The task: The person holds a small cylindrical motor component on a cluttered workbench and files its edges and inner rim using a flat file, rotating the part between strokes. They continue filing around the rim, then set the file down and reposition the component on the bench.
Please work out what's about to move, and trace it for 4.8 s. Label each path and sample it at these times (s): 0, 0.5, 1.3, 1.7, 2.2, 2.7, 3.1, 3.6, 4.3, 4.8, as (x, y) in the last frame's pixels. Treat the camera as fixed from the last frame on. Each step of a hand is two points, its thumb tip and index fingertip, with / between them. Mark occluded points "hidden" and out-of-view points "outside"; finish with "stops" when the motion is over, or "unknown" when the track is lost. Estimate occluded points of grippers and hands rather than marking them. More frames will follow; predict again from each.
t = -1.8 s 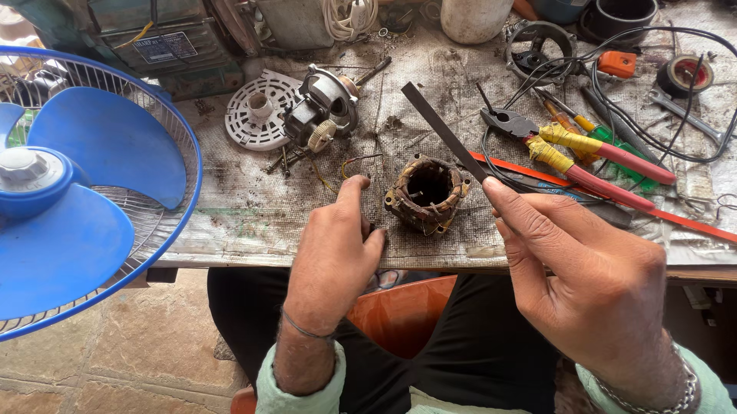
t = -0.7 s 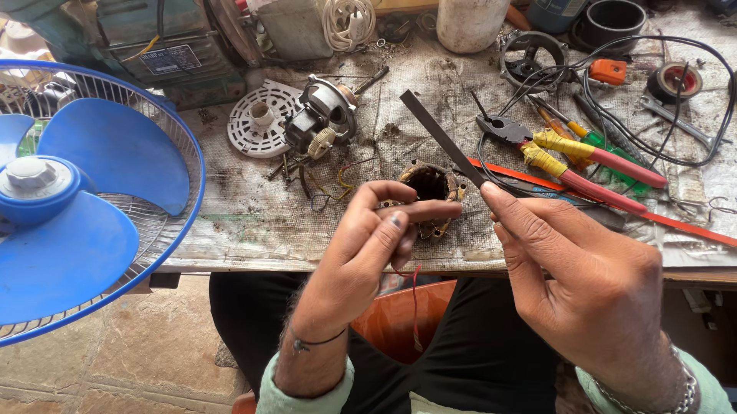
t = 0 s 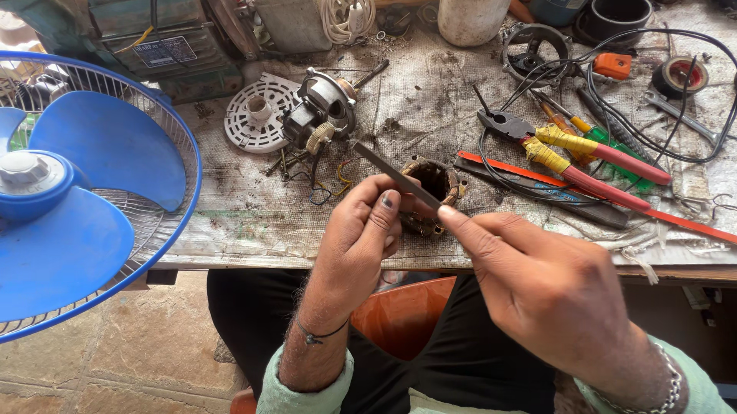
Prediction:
flat metal file with black and yellow handle: (433, 204) (439, 195) (440, 202) (442, 202) (436, 201) (436, 190) (438, 194) (511, 140) (488, 154) (469, 173)
thin red wire: (382, 274) (382, 255) (383, 255) (389, 261) (397, 271) (402, 275) (405, 275) (376, 257) (363, 209) (358, 219)
left hand: (393, 196)/(414, 189) (397, 200)/(408, 175) (404, 211)/(411, 185) (414, 215)/(423, 188) (420, 226)/(432, 194) (423, 231)/(435, 196) (425, 231)/(436, 201) (382, 209)/(390, 176) (376, 146)/(384, 109) (376, 163)/(385, 125)
right hand: (473, 255)/(445, 211) (477, 247)/(449, 203) (480, 255)/(453, 207) (483, 256)/(458, 208) (477, 255)/(451, 209) (475, 245)/(448, 200) (476, 243)/(451, 199) (539, 209)/(521, 165) (477, 215)/(473, 192) (467, 217)/(470, 202)

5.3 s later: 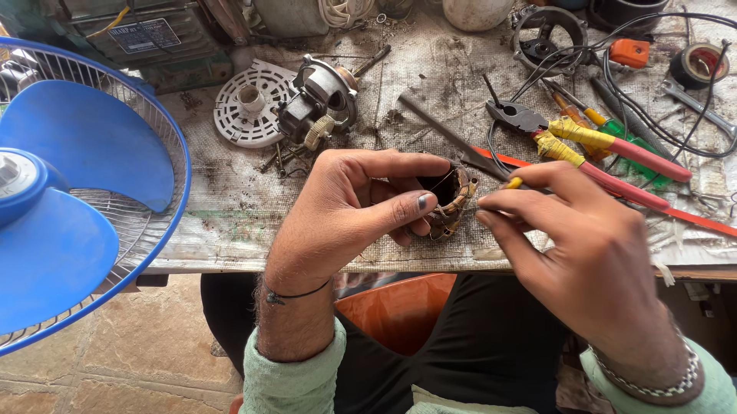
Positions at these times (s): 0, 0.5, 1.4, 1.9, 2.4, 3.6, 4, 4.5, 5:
flat metal file with black and yellow handle: (484, 163) (490, 171) (505, 156) (457, 164) (452, 170) (455, 176) (448, 175) (460, 163) (478, 156)
thin red wire: (359, 235) (355, 247) (357, 239) (374, 223) (375, 221) hidden (374, 227) (383, 229) (391, 230)
left hand: (427, 202)/(440, 165) (417, 188)/(427, 152) (409, 172)/(417, 145) (408, 169)/(418, 137) (403, 170)/(411, 137) (410, 180)/(414, 143) (405, 178)/(413, 140) (435, 204)/(449, 164) (453, 211)/(469, 166)
right hand: (484, 219)/(487, 196) (494, 240)/(489, 206) (540, 199)/(528, 149) (495, 229)/(476, 168) (492, 235)/(470, 170) (499, 242)/(475, 174) (493, 239)/(472, 177) (499, 234)/(482, 168) (515, 221)/(500, 159)

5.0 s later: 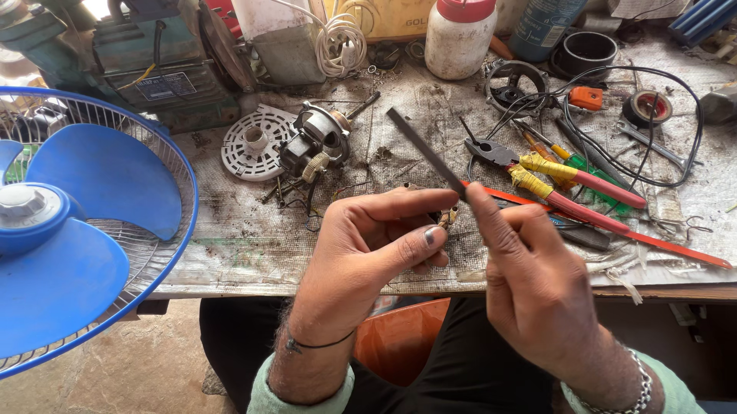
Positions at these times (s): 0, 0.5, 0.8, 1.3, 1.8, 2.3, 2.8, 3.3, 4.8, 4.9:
flat metal file with black and yellow handle: (457, 186) (462, 193) (452, 187) (463, 190) (460, 200) (494, 175) (492, 177) (457, 197) (477, 174) (477, 174)
thin red wire: (381, 254) (388, 255) (394, 267) (395, 266) (402, 277) (408, 272) (411, 275) (404, 265) (415, 261) (412, 261)
left hand: (435, 235)/(449, 195) (408, 207)/(422, 177) (425, 222)/(437, 192) (424, 219)/(437, 186) (436, 231)/(454, 204) (435, 224)/(451, 199) (426, 216)/(443, 194) (417, 211)/(429, 185) (432, 210)/(442, 183) (431, 212)/(439, 183)
right hand: (494, 245)/(476, 189) (497, 256)/(484, 198) (490, 249)/(473, 190) (501, 254)/(486, 194) (492, 257)/(480, 202) (538, 231)/(528, 171) (531, 233)/(521, 175) (503, 250)/(480, 199) (514, 238)/(497, 182) (513, 239)/(498, 185)

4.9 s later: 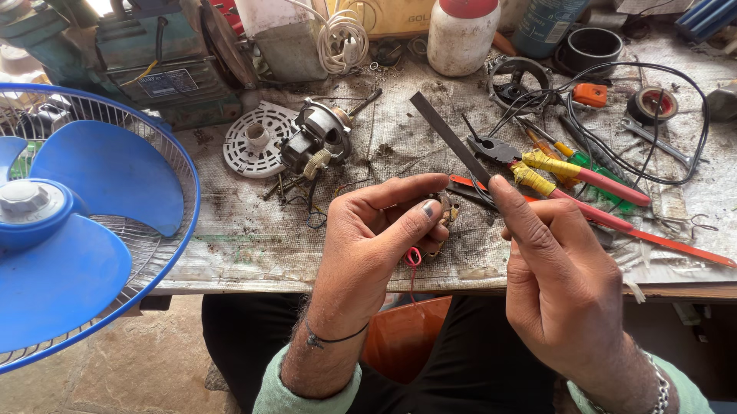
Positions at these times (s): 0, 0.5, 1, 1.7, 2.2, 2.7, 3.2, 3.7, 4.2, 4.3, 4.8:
flat metal file with black and yellow handle: (479, 171) (454, 191) (448, 192) (465, 193) (456, 196) (455, 193) (450, 190) (480, 189) (466, 194) (462, 197) (455, 198)
thin red wire: (413, 259) (401, 256) (402, 257) (402, 258) (403, 257) (419, 274) (415, 292) (413, 296) (404, 295) stops
left hand: (432, 209)/(441, 180) (425, 207)/(433, 178) (438, 218)/(445, 187) (434, 211)/(439, 176) (429, 208)/(437, 175) (441, 215)/(455, 189) (439, 215)/(456, 192) (435, 214)/(456, 191) (430, 210)/(449, 186) (428, 210)/(449, 188) (435, 211)/(455, 192)
right hand: (515, 237)/(500, 182) (500, 256)/(474, 200) (496, 256)/(465, 198) (506, 254)/(480, 198) (504, 258)/(480, 203) (504, 257)/(477, 201) (500, 255)/(468, 197) (527, 252)/(502, 199) (515, 261)/(484, 202) (512, 263)/(478, 205) (509, 263)/(472, 206)

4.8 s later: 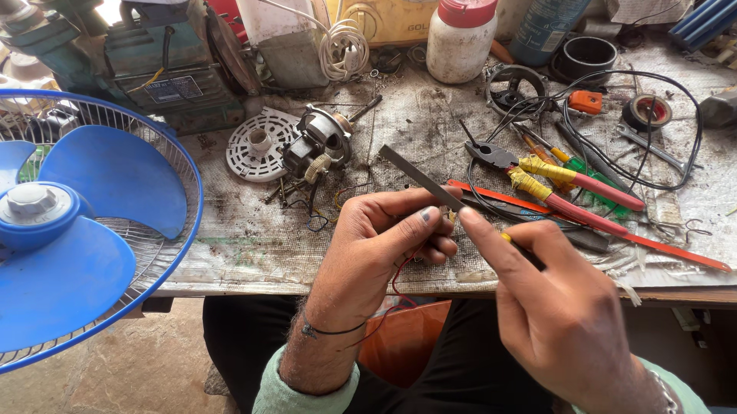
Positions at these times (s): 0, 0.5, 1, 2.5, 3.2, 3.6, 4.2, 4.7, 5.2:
flat metal file with black and yellow handle: (453, 202) (451, 193) (471, 185) (486, 184) (499, 184) (486, 197) (477, 197) (478, 191) (481, 193)
thin red wire: (401, 294) (405, 299) (410, 303) (404, 291) (403, 290) (400, 290) (391, 284) (398, 261) (417, 257)
left hand: (433, 215)/(454, 197) (440, 220)/(460, 200) (451, 228)/(472, 204) (425, 204)/(443, 180) (422, 203)/(441, 177) (422, 204)/(442, 178) (420, 202)/(438, 177) (402, 189)/(409, 154) (414, 197)/(422, 170)
right hand: (506, 266)/(469, 209) (496, 259)/(463, 198) (512, 253)/(485, 192) (538, 220)/(520, 171) (520, 231)/(524, 204) (506, 240)/(512, 199) (502, 246)/(506, 202) (504, 241)/(506, 201) (509, 243)/(492, 214)

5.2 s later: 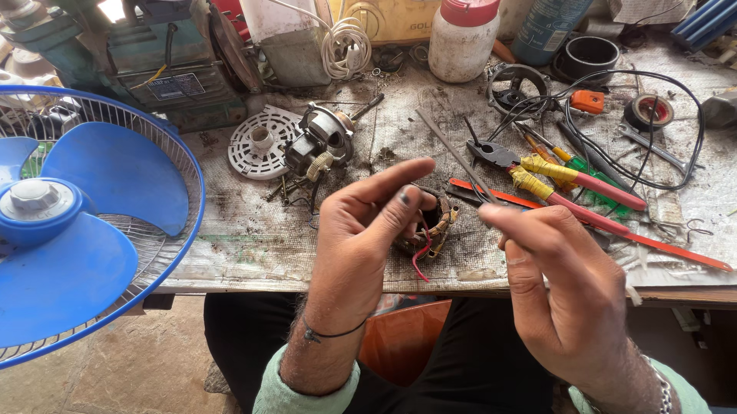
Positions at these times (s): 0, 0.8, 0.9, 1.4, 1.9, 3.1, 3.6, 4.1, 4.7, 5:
flat metal file with black and yellow handle: (483, 191) (471, 185) (474, 192) (469, 194) (477, 181) (490, 189) (479, 196) (471, 203) (478, 189) (475, 193)
thin red wire: (418, 255) (433, 276) (428, 271) (438, 282) (447, 293) (447, 292) (443, 291) (445, 297) (453, 307) (452, 311)
left hand: (416, 196)/(424, 168) (437, 207)/(451, 178) (430, 203)/(442, 175) (450, 218)/(463, 188) (457, 227)/(472, 192) (451, 221)/(463, 191) (455, 220)/(467, 192) (455, 223)/(468, 197) (474, 234)/(489, 206) (472, 238)/(487, 209)
right hand: (511, 241)/(494, 212) (506, 237)/(490, 187) (510, 243)/(496, 195) (508, 246)/(491, 195) (506, 231)/(494, 182) (518, 241)/(511, 195) (515, 244)/(502, 197) (513, 255)/(496, 207) (507, 240)/(495, 190) (510, 254)/(495, 198)

